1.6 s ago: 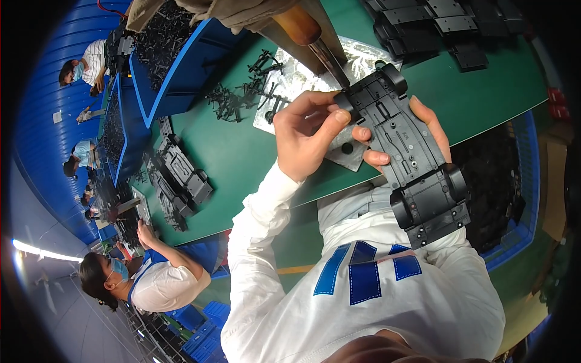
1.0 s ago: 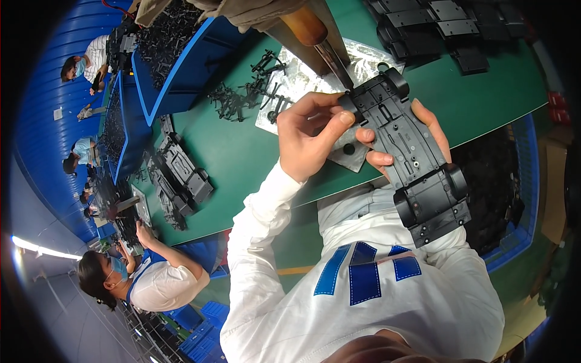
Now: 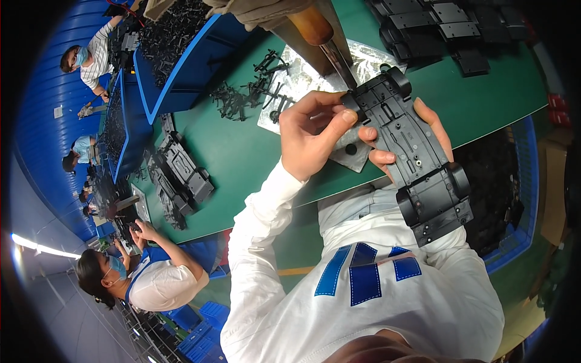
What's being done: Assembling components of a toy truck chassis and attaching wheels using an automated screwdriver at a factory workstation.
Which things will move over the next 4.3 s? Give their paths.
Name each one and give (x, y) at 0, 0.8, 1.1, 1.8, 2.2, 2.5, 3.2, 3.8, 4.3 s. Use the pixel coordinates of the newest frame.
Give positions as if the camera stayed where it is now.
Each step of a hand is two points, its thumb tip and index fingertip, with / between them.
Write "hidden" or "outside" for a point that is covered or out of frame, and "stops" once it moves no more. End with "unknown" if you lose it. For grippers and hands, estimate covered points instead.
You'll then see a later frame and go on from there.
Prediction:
black plastic toy truck chassis: (411, 151) (398, 143) (395, 142) (397, 132) stops
left hand: (352, 116)/(342, 103) (343, 106)/(336, 94) (336, 98)/(339, 92) (334, 88)/(339, 83) (331, 86)/(337, 82) stops
right hand: (416, 97)/(370, 96) (402, 92)/(359, 91) (400, 92)/(359, 89) (397, 84)/(361, 84) (396, 81)/(358, 84) (395, 81)/(360, 83) (396, 80)/(358, 82) stops

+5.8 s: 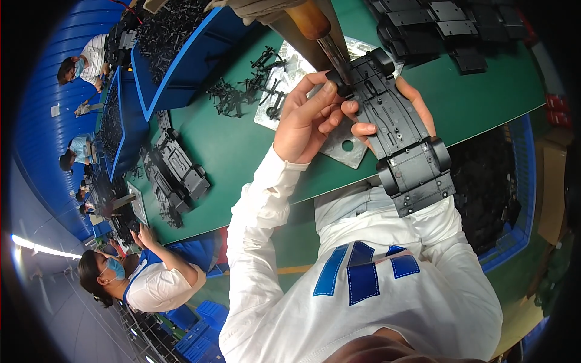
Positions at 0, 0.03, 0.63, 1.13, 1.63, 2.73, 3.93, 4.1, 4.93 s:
black plastic toy truck chassis: (396, 126) (396, 126) (396, 126) (398, 125) (398, 125) (389, 139) (380, 141) (378, 138) (371, 139)
left hand: (329, 83)/(334, 78) (329, 83)/(333, 78) (327, 84)/(332, 79) (328, 84)/(332, 78) (327, 86)/(336, 78) (328, 97)/(335, 82) (323, 101)/(332, 100) (322, 100)/(332, 96) (313, 98)/(327, 94)
right hand: (396, 77)/(355, 76) (396, 77)/(355, 77) (396, 77)/(355, 76) (395, 77)/(356, 75) (397, 76)/(354, 76) (391, 92)/(355, 93) (394, 96)/(347, 96) (395, 95)/(348, 95) (383, 103)/(342, 109)

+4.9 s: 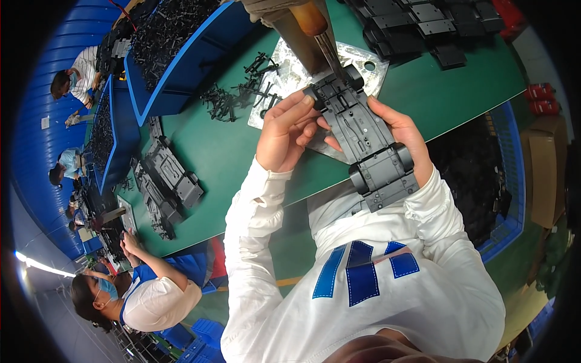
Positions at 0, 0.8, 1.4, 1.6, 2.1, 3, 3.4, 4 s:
left hand: (306, 98)/(319, 95) (296, 92)/(303, 103) (296, 93)/(301, 99) stops

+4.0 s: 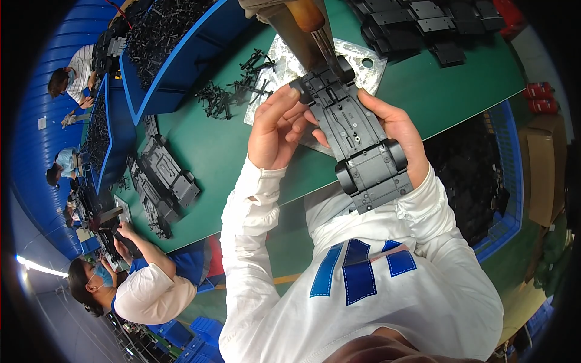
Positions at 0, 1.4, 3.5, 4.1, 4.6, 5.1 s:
black plastic toy truck chassis: (351, 130) (352, 130) (423, 297) (394, 289) (330, 203) (321, 204)
left hand: (290, 90)/(296, 97) (291, 90)/(297, 96) (366, 322)/(373, 297) (342, 306)/(339, 271) (282, 197)/(278, 162) (273, 195)/(273, 162)
right hand: (365, 92)/(326, 99) (365, 92)/(327, 100) (460, 297)/(444, 289) (426, 288)/(403, 280) (351, 164)/(317, 160) (337, 167)/(307, 167)

